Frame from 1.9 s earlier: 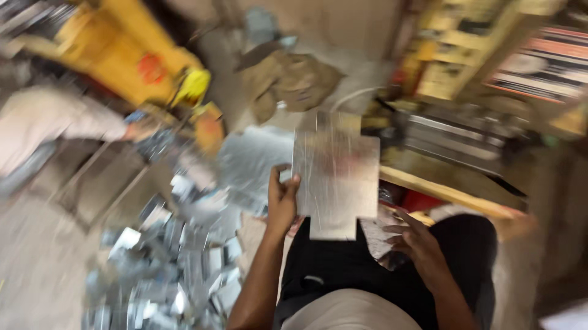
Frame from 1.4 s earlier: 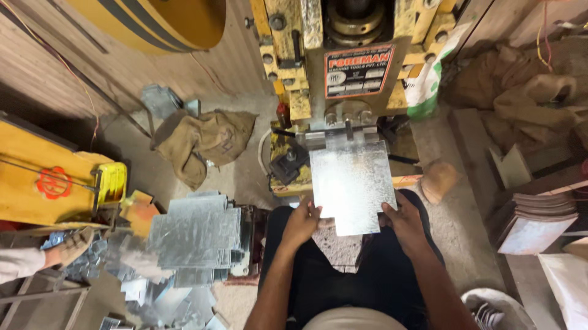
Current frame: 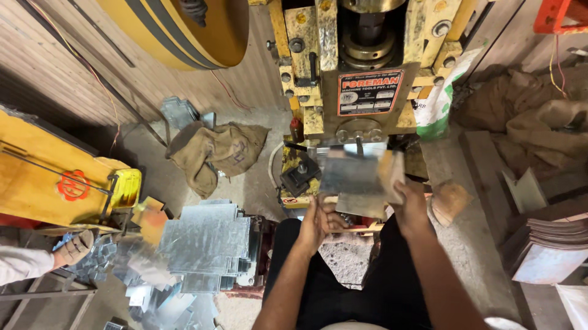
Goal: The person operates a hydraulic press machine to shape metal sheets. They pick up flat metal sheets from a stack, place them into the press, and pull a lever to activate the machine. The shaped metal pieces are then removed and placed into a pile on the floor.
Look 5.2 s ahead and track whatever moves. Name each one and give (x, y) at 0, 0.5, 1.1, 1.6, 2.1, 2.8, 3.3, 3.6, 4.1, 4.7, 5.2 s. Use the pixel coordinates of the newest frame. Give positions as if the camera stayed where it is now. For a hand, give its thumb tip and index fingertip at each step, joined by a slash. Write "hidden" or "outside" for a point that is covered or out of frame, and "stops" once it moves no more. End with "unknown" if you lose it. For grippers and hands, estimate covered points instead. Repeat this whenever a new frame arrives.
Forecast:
notched galvanized metal sheet: (358, 178) (369, 189) (358, 183) (360, 165) (355, 169) (369, 178) (354, 175) (356, 175) (360, 171) (359, 181) (359, 175)
left hand: (310, 194)/(341, 202) (342, 203)/(338, 202) (322, 207)/(326, 201) (304, 198)/(326, 196) (320, 195)/(340, 204) (344, 206)/(350, 201) (326, 201)/(329, 193) (326, 206)/(331, 200) (353, 229)/(361, 236) (355, 199)/(356, 212) (320, 199)/(325, 185)
right hand: (398, 181)/(393, 177) (408, 229)/(394, 224) (398, 203)/(397, 192) (426, 183)/(402, 187) (405, 164)/(389, 172) (385, 210)/(376, 204) (361, 209)/(355, 208) (363, 202)/(360, 205) (369, 203)/(362, 204) (413, 193)/(383, 194) (391, 190)/(397, 175)

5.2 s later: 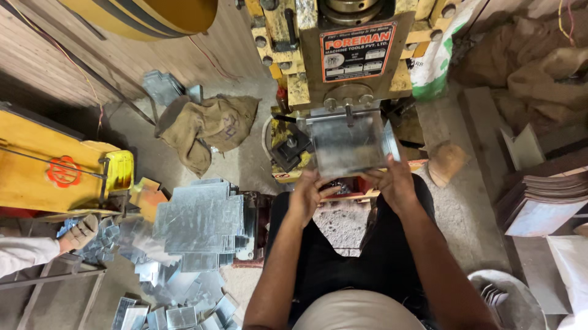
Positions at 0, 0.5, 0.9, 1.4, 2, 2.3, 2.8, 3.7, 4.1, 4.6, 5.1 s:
notched galvanized metal sheet: (350, 145) (346, 130) (350, 129) (353, 159) outside outside hidden hidden hidden hidden hidden
notched galvanized metal sheet: (198, 221) (198, 221) (198, 221) (198, 221) (198, 221) (198, 221) (169, 242) (351, 161) (354, 152) (357, 136) (358, 148)
left hand: (311, 172)/(316, 157) (321, 157)/(308, 139) (328, 154)/(304, 141) (330, 203)/(325, 180) (295, 212)/(294, 202) (203, 222)/(180, 218) (151, 259)/(148, 259) (316, 185)/(320, 182) (312, 174)/(315, 167) (296, 166)/(315, 166) (230, 224)/(199, 179)
right hand: (384, 159)/(391, 142) (369, 153)/(384, 131) (369, 152)/(395, 125) (391, 155)/(402, 147) (268, 295)/(260, 297) (293, 238)/(285, 240) (342, 215)/(335, 214) (393, 179)/(393, 161) (399, 163)/(394, 152) (426, 151)/(395, 144) (397, 149)/(390, 148)

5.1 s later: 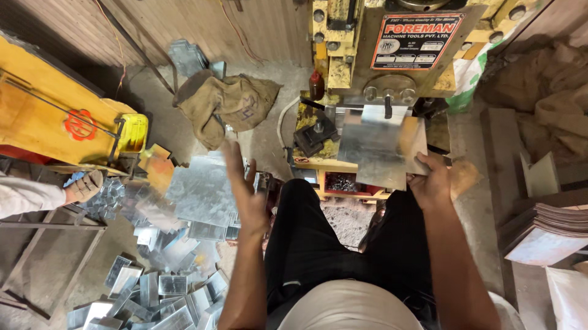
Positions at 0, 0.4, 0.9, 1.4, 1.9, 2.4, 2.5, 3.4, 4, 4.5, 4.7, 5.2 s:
notched galvanized metal sheet: (382, 147) (409, 147) (367, 175) (372, 152) (378, 145) (381, 131) (381, 131) (372, 143) (377, 126) (383, 124) (391, 154) (375, 130)
left hand: (257, 198)/(227, 150) (362, 195)/(371, 188) (356, 193)/(343, 176) (332, 175)/(337, 178) (331, 168)/(334, 162) (310, 157)/(333, 155) (310, 156)/(336, 154) (340, 160)/(342, 155) (364, 188)/(357, 175) (383, 140)/(397, 154) (368, 166)/(363, 179) (347, 164)/(335, 143)
right hand: (420, 154)/(413, 152) (437, 171)/(438, 159) (429, 200)/(421, 193) (432, 185)/(403, 176) (449, 176)/(406, 165) (452, 169)/(409, 159) (448, 155)/(408, 148) (380, 169)/(375, 171) (380, 179)/(379, 179) (407, 178)/(397, 177) (415, 172)/(402, 170) (395, 160)/(414, 142)

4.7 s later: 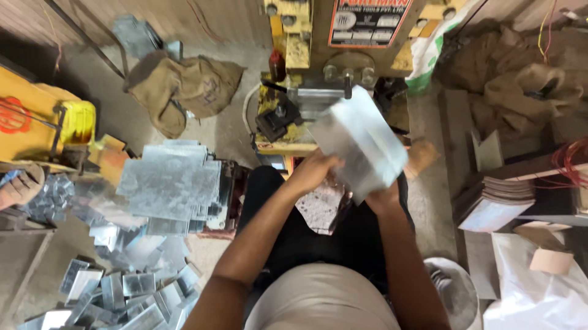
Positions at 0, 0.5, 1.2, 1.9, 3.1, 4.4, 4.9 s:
notched galvanized metal sheet: (360, 142) (342, 120) (338, 116) (340, 136) hidden hidden hidden
notched galvanized metal sheet: (169, 184) (169, 184) (169, 184) (169, 184) (169, 184) (340, 167) (341, 147)
left hand: (338, 156)/(335, 169) (315, 155)/(303, 135) (307, 139)/(298, 128) (313, 173)/(292, 147) (185, 209)/(163, 203) (303, 164)/(301, 156) (305, 172)/(301, 162)
right hand: (383, 158)/(372, 157) (362, 148)/(380, 129) (360, 137)/(378, 116) (379, 131)/(369, 131) (266, 225)/(271, 241) (366, 193)/(362, 176) (380, 163)/(373, 152)

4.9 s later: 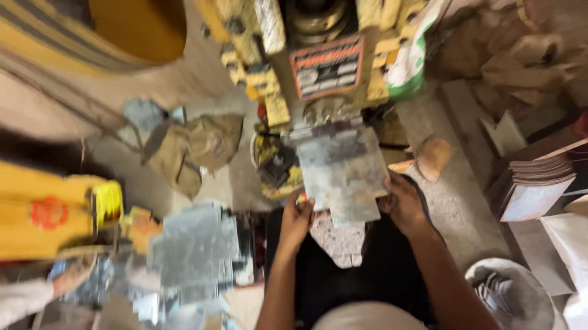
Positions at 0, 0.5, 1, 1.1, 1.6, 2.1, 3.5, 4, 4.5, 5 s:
notched galvanized metal sheet: (343, 171) (339, 167) (337, 167) (336, 167) (337, 151) (340, 169) (338, 153) (339, 157) (333, 157) (337, 153)
left hand: (311, 202)/(306, 192) (308, 198)/(306, 187) (295, 192)/(306, 189) (291, 189)/(307, 196) (284, 193)/(307, 184) (329, 200)/(335, 189) (284, 192)/(308, 185) (303, 189)/(313, 187) (308, 197)/(311, 189) (339, 178)/(343, 187)
right hand: (385, 182)/(376, 171) (381, 181)/(380, 165) (396, 168)/(376, 164) (397, 167)/(376, 162) (404, 149)/(377, 149) (355, 243)/(341, 240) (402, 142)/(376, 145) (363, 178)/(363, 174) (350, 183)/(348, 184) (367, 188)/(359, 187)

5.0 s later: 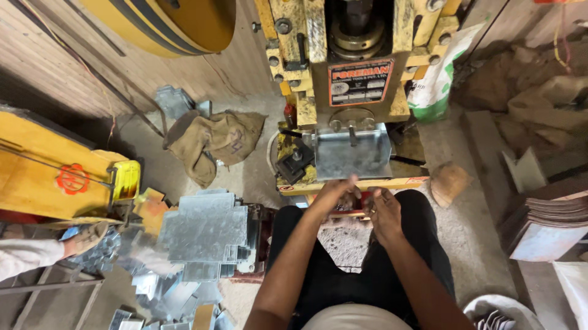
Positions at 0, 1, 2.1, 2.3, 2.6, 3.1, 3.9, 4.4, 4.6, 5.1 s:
notched galvanized metal sheet: (353, 154) (350, 156) (347, 146) (344, 154) (344, 181) outside hidden hidden hidden hidden
notched galvanized metal sheet: (203, 230) (203, 230) (203, 230) (203, 230) (203, 230) (203, 230) (177, 243) (319, 215) (346, 200) (349, 172)
left hand: (352, 178)/(355, 188) (332, 188)/(312, 167) (333, 170)/(307, 140) (321, 187)/(300, 157) (317, 223)/(315, 213) (263, 202)/(257, 194) (139, 259)/(137, 262) (271, 194)/(274, 193) (306, 189)/(308, 185) (316, 200)/(321, 199)
right hand: (378, 191)/(370, 191) (371, 181)/(390, 155) (369, 158)/(378, 137) (387, 167)/(379, 153) (383, 183)/(382, 174) (283, 287)/(270, 290) (344, 231)/(333, 229) (367, 227)/(361, 224) (394, 213)/(384, 213) (389, 187)/(389, 177)

